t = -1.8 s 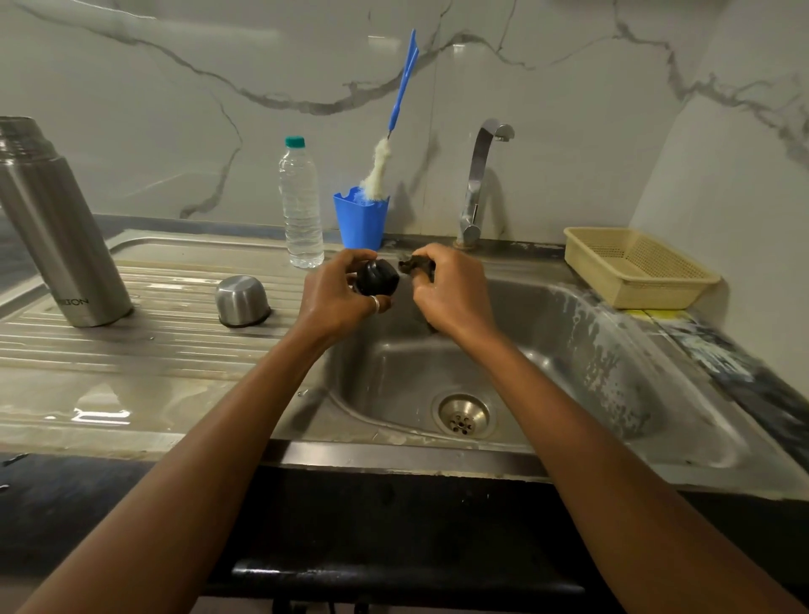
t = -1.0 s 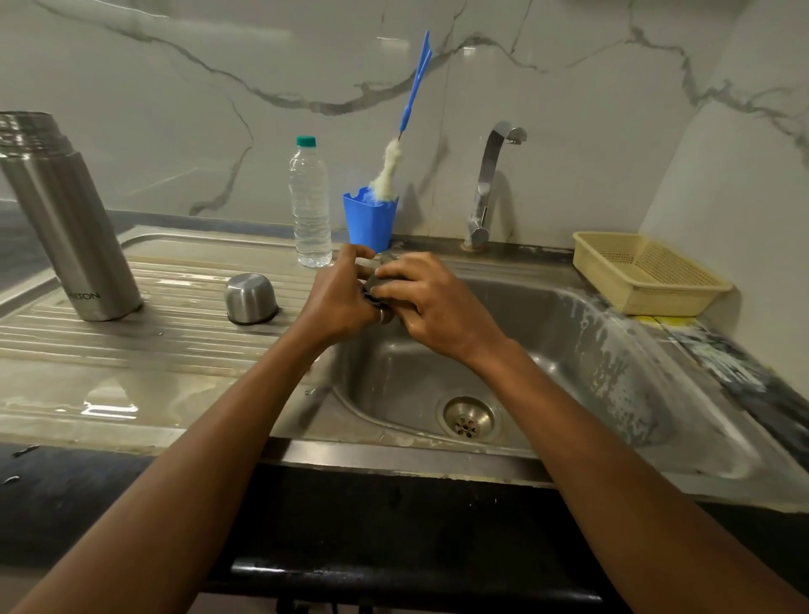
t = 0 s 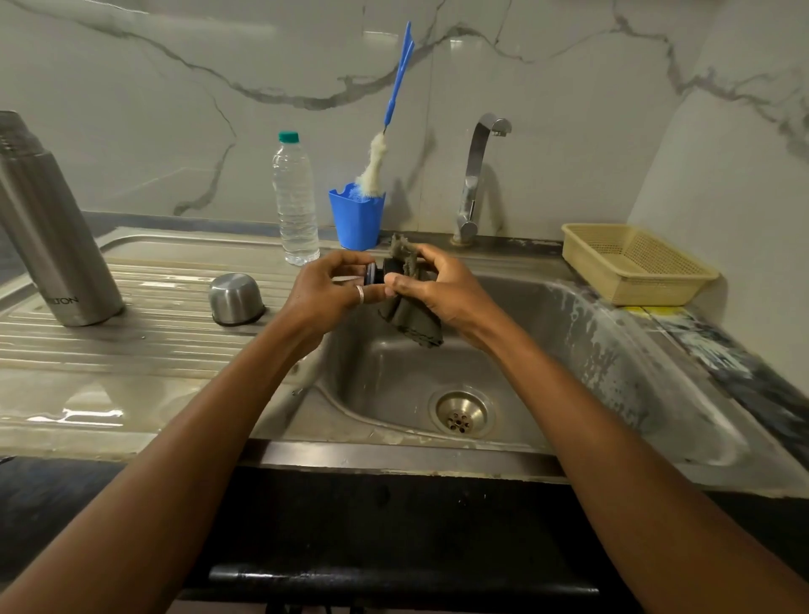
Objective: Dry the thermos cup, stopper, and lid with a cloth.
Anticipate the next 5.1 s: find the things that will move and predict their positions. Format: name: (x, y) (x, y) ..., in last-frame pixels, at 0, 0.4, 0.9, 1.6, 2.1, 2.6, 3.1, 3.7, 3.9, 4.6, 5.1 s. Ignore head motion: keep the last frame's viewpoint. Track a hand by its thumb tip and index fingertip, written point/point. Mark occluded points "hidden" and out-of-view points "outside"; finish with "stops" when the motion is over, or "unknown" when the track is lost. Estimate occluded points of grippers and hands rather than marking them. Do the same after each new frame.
black thermos stopper: (383, 271) (389, 277) (403, 292) (396, 276) (383, 244) (391, 249) (411, 275) (398, 267) (406, 273) (395, 266) (396, 267)
dark olive cloth: (411, 299) (398, 289) (434, 321) (396, 257) (433, 275) (412, 290) (438, 313) (430, 310) stops
left hand: (391, 291)/(374, 264) (387, 278)/(398, 276) (411, 311)/(419, 271) (407, 298)/(412, 270) (371, 255)/(377, 243) (376, 254)/(387, 252) (400, 282)/(404, 270) (398, 285)/(382, 250) (408, 292)/(397, 262) (400, 286)/(401, 260) (395, 287)/(403, 268)
right hand: (385, 274)/(395, 247) (399, 260)/(392, 242) (422, 247)/(402, 285) (410, 246)/(404, 265) (443, 217)/(425, 243) (415, 237)/(402, 253) (430, 247)/(413, 275) (421, 257)/(410, 278) (433, 256)/(410, 277) (396, 268)/(401, 292) (392, 269)/(400, 285)

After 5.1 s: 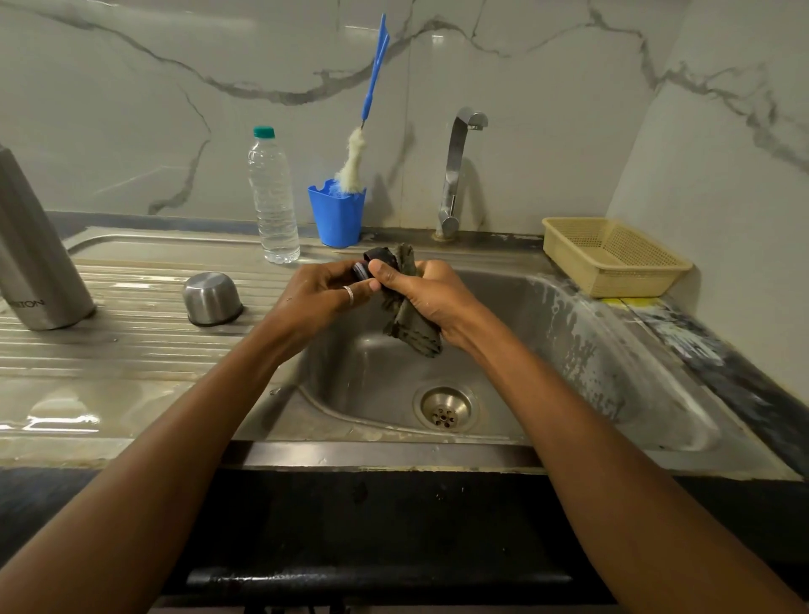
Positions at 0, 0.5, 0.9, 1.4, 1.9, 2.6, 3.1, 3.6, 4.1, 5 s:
black thermos stopper: (374, 263) (375, 266) (357, 273) (363, 277) (357, 280) (362, 282) (366, 270) (357, 277) (366, 292) (358, 283)
dark olive cloth: (410, 311) (410, 314) (400, 311) (390, 269) (382, 284) (386, 291) (401, 306) (384, 276) (398, 315) (377, 274)
left hand: (374, 283)/(381, 264) (373, 285)/(380, 271) (368, 304)/(357, 265) (368, 300)/(358, 263) (362, 300)/(355, 264) (363, 305)/(362, 278) (388, 288)/(374, 260) (379, 295)/(365, 265) (374, 316)/(374, 273) (379, 297)/(375, 268)
right hand: (370, 265)/(379, 282) (368, 271)/(381, 289) (368, 300)/(376, 249) (385, 265)/(378, 234) (380, 272)/(368, 249) (384, 274)/(373, 260) (391, 263)/(383, 251) (378, 271)/(370, 250) (388, 276)/(378, 277) (373, 270)/(361, 257)

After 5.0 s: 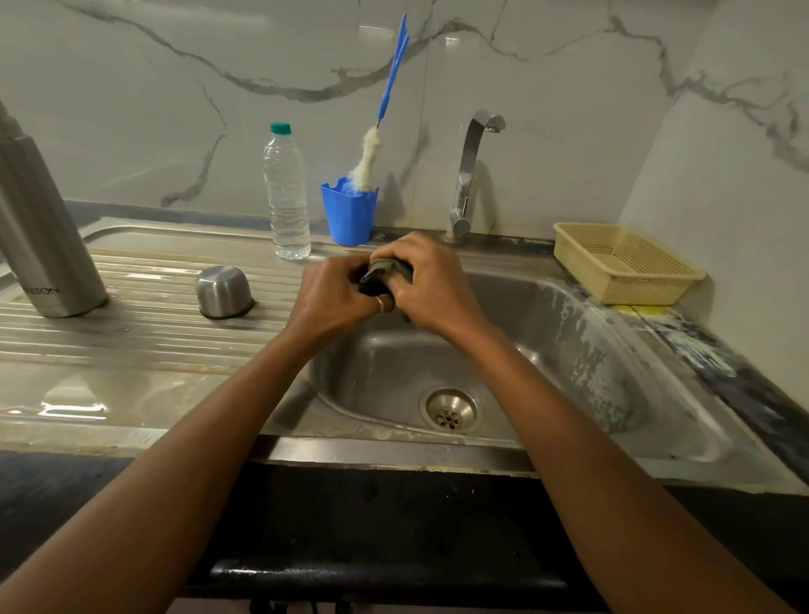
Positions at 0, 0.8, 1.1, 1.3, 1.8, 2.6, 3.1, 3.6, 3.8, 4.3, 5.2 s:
black thermos stopper: (370, 281) (368, 280) (368, 283) (375, 278) (338, 258) (163, 273) (160, 289) (151, 293) stops
steel thermos cup lid: (224, 291) (224, 291) (224, 291) (224, 291) (224, 291) (224, 291) (224, 291) (224, 291) (231, 286) (304, 206) (371, 255)
dark olive cloth: (389, 272) (410, 312) (411, 313) (433, 310) (384, 297) (290, 303) (294, 307) (301, 304) (303, 301) (385, 253) (444, 278)
left hand: (391, 296)/(388, 267) (383, 301)/(383, 275) (383, 304)/(386, 275) (388, 301)/(385, 264) (351, 283)/(323, 244) (176, 281)/(148, 274) (179, 308)/(133, 298) (213, 273)/(179, 230) (250, 307)/(218, 264) (327, 225)/(292, 175) (376, 235)/(373, 247)
right hand: (386, 269)/(374, 255) (395, 273)/(380, 263) (395, 275)/(379, 268) (415, 258)/(406, 263) (373, 246)/(363, 242) (280, 257)/(269, 260) (284, 260)/(272, 263) (294, 261)/(283, 263) (296, 257)/(285, 260) (404, 218)/(379, 225) (443, 239)/(430, 247)

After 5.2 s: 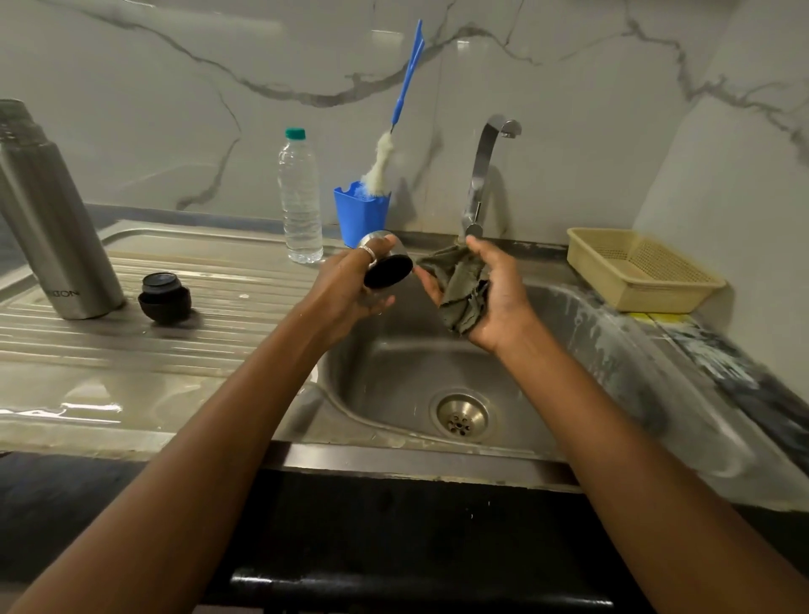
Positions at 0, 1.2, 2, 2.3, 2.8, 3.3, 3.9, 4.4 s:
steel thermos cup lid: (384, 261) (368, 259) (364, 256) (378, 265) (394, 265) (391, 268) (379, 265) (379, 262)
dark olive cloth: (458, 285) (378, 293) (367, 284) (397, 306) (408, 300) (401, 306) (383, 285) (377, 275)
left hand: (390, 241)/(386, 252) (361, 248)/(392, 257) (361, 252)/(387, 257) (366, 253)/(395, 259) (387, 238)/(411, 250) (384, 245)/(414, 259) (373, 247)/(401, 259) (374, 250)/(403, 267)
right hand: (457, 245)/(444, 253) (382, 276)/(389, 230) (367, 291)/(375, 239) (399, 261)/(414, 232) (405, 256)/(415, 230) (407, 261)/(421, 232) (385, 279)/(401, 243) (376, 281)/(391, 251)

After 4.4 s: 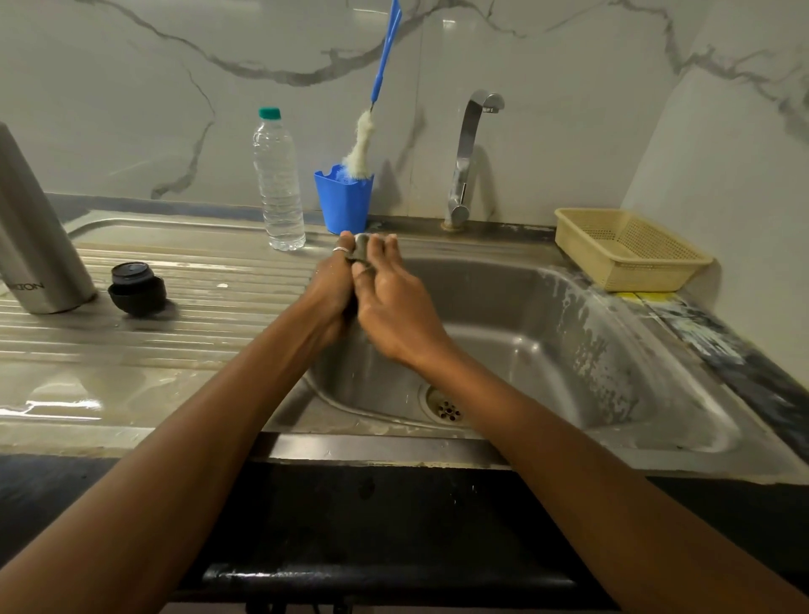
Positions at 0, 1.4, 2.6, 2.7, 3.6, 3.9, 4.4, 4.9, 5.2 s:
steel thermos cup lid: (360, 246) (385, 259) (380, 251) (386, 249) (350, 243) (378, 254) (369, 254) (365, 255) (379, 250)
dark olive cloth: (358, 260) (407, 298) (393, 303) (397, 307) (358, 296) (395, 301) (378, 308) (376, 307) (393, 299)
left hand: (355, 234)/(385, 251) (371, 237)/(400, 261) (374, 229)/(407, 238) (379, 229)/(414, 235) (347, 234)/(384, 235) (368, 234)/(402, 246) (372, 235)/(391, 251) (361, 229)/(398, 240) (372, 233)/(407, 238)
right hand: (357, 265)/(373, 234) (414, 234)/(393, 263) (390, 230)/(398, 220) (397, 229)/(408, 217) (361, 241)/(377, 217) (392, 229)/(394, 238) (371, 246)/(384, 223) (373, 249)/(391, 224) (391, 228)/(403, 217)

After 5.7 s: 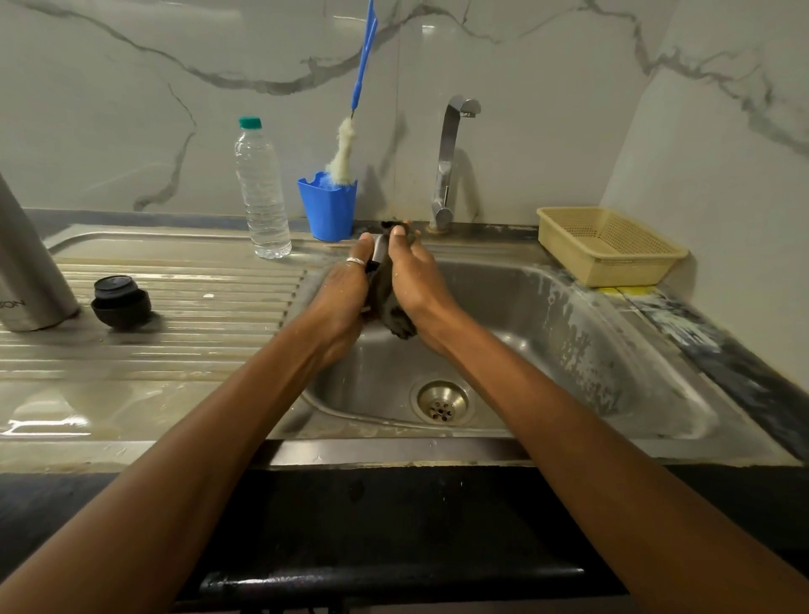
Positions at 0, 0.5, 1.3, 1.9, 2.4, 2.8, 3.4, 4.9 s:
steel thermos cup lid: (378, 254) (368, 255) hidden hidden hidden (379, 261) (358, 263) hidden
dark olive cloth: (388, 297) (379, 298) (360, 333) (350, 321) (348, 321) (396, 304) (362, 308) (402, 320)
left hand: (368, 237)/(401, 245) (357, 236)/(391, 245) (364, 242)/(387, 251) (358, 239)/(387, 246) (358, 240)/(383, 238) (365, 235)/(398, 256) (339, 221)/(386, 253) (368, 225)/(398, 236)
right hand: (384, 220)/(390, 226) (382, 230)/(393, 217) (348, 238)/(382, 232) (340, 238)/(377, 226) (340, 242)/(376, 218) (418, 222)/(365, 257) (369, 235)/(355, 240) (397, 225)/(382, 256)

